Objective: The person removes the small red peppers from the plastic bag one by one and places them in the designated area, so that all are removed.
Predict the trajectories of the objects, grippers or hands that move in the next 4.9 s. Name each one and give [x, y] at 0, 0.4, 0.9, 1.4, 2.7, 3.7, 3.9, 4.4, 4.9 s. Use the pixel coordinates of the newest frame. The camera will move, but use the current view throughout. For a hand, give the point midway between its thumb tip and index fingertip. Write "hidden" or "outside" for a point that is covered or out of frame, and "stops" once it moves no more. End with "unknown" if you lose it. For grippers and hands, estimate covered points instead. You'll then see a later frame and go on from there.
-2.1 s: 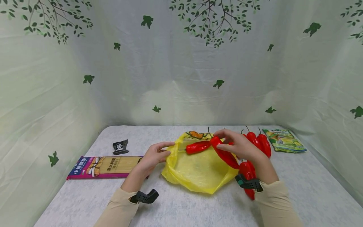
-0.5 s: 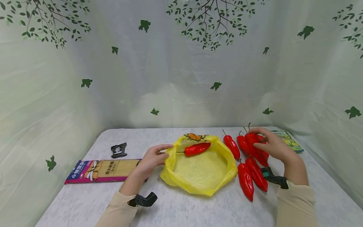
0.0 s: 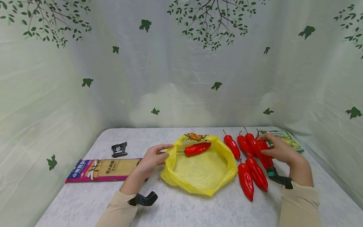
small red pepper: [265, 157] [265, 161] [265, 169] stops
right hand: [252, 146] [253, 152] [253, 156] [253, 157] [244, 139] [215, 138] [208, 141] [190, 150] [185, 150]

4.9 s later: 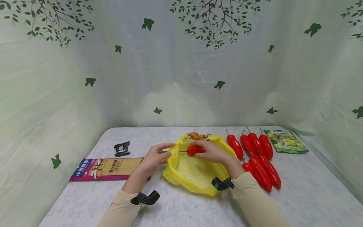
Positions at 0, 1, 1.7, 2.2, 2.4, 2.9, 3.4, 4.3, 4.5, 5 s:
small red pepper: [198, 150] [199, 155] [201, 166] [202, 167] [203, 163] [212, 155] [227, 147] [251, 141] [257, 143] [267, 147]
right hand: [187, 150] [189, 155] [191, 166] [193, 168] [194, 164] [200, 150] [215, 139] [241, 134] [245, 135] [256, 137]

